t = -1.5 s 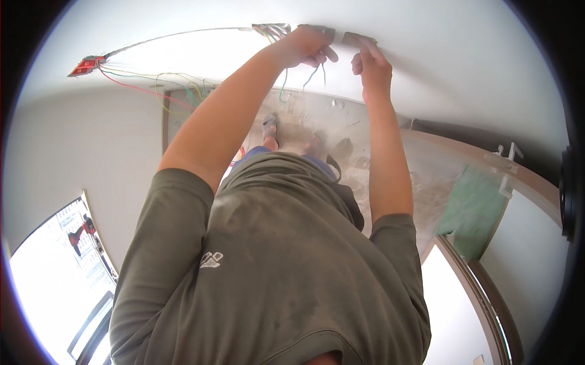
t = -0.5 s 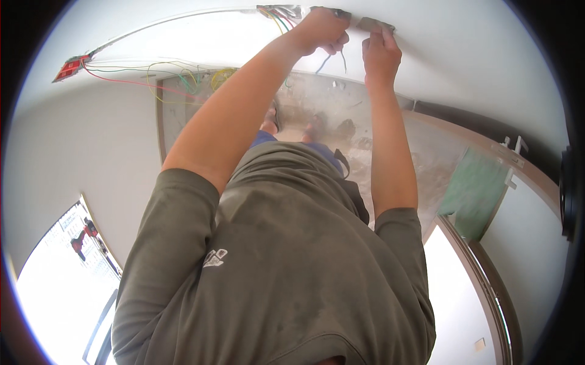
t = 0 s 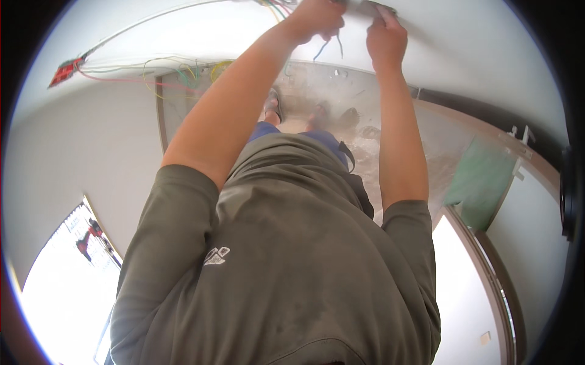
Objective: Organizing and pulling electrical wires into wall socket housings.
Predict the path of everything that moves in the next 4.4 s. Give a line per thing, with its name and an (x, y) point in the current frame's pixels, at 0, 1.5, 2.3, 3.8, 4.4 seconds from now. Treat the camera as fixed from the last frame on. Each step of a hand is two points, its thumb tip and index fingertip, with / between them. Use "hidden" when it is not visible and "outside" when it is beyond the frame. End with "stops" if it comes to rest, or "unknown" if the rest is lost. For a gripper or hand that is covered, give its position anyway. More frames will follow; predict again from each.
left hand: (338, 3)/(334, 16) outside outside outside (329, 1)/outside
right hand: (374, 12)/(370, 1) (364, 4)/outside (357, 6)/(347, 11) (360, 2)/(350, 7) (360, 3)/(353, 7)

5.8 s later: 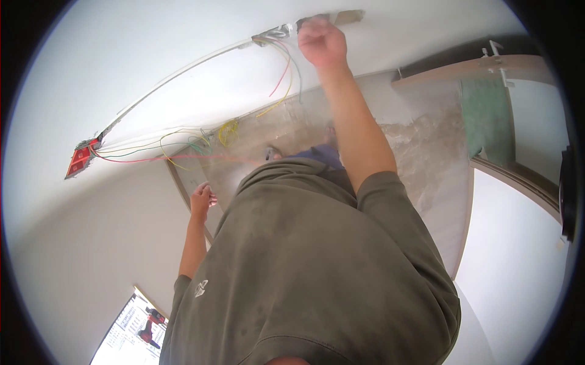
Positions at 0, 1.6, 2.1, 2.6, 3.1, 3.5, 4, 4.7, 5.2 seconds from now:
short blue, grey and red wire bunch: hidden (339, 50) (339, 50) (339, 50) (339, 50) (339, 50) (334, 39) stops
left hand: (208, 188)/(210, 184) (221, 204)/(221, 200) (224, 193)/(225, 189) (225, 207)/(227, 204) (236, 197)/(237, 192) (258, 135)/(261, 130) (306, 38)/(301, 38) (315, 44)/(320, 45) (321, 46)/(324, 50)
right hand: (321, 20)/(326, 22) (305, 20)/(298, 23) (308, 21)/(308, 17) (305, 31)/(299, 30) (310, 37)/(313, 42) (329, 104)/(328, 104) (371, 80)/(363, 85) (354, 67)/(342, 70) (364, 81)/(355, 83)

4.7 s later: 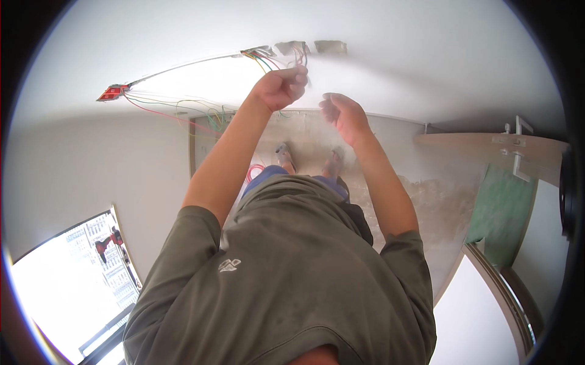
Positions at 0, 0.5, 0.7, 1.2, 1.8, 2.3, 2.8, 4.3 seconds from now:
left hand: (298, 68)/(303, 69) (300, 71)/(307, 75) (258, 79)/(263, 82) (262, 82)/(264, 78) (231, 183)/(235, 181) (252, 222)/(255, 223) (289, 251)/(293, 249) (278, 241)/(282, 241)
right hand: (335, 98)/(325, 98) (346, 115)/(338, 114) (352, 120)/(344, 121) (371, 165)/(368, 167) (294, 53)/(298, 52) (280, 60)/(293, 41) (289, 59)/(281, 28) (273, 53)/(282, 42)

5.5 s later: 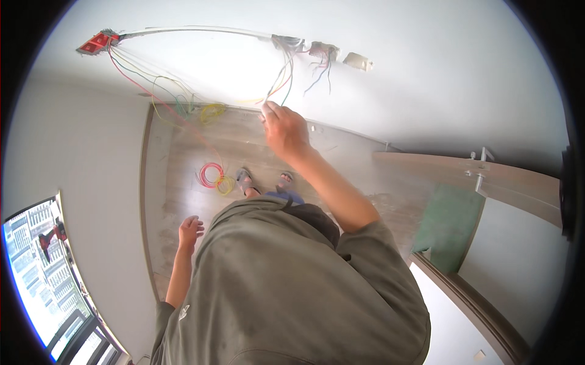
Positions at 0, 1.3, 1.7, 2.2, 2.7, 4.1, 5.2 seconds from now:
white cable: (291, 44) (290, 47) (281, 47) (285, 85) (283, 86) (279, 85) (272, 114)
white conduit pipe: (197, 28) (197, 28) (197, 28) (197, 28) (197, 28) (186, 39) (180, 42)
red, yellow and green wire bunch: (284, 80) (284, 80) (284, 80) (284, 80) (284, 80) (260, 116) (251, 109)
left hand: (195, 220)/(197, 217) (180, 198)/(183, 198) (165, 173)/(168, 174) (173, 175)/(175, 175) (208, 91)/(216, 91) (266, 69)/(272, 75) (209, 238)/(208, 236)
right hand: (265, 118)/(265, 108) (286, 48)/(296, 46) (294, 46)/(290, 50) (293, 105)/(282, 116) (280, 108)/(282, 102) (278, 119)/(286, 121) (320, 163)/(317, 142)

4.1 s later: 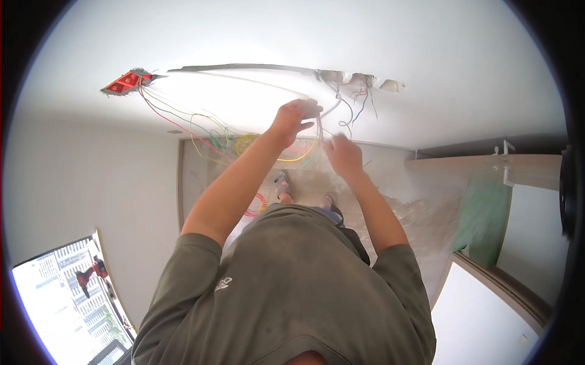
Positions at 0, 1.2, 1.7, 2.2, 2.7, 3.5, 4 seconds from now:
white cable: (325, 114) (322, 142) stops
left hand: (311, 100)/(316, 105) (262, 265)/(261, 262) (305, 293)/(305, 291) (262, 293)/(264, 291) (243, 286)/(245, 283) (271, 294)/(272, 290) (295, 288)/(295, 286)
right hand: (326, 145)/(333, 147) (367, 181)/(361, 161) (382, 169)/(382, 167) (366, 220)/(367, 218) (382, 300)/(384, 298) (381, 323)/(382, 321) (377, 324)/(377, 324)

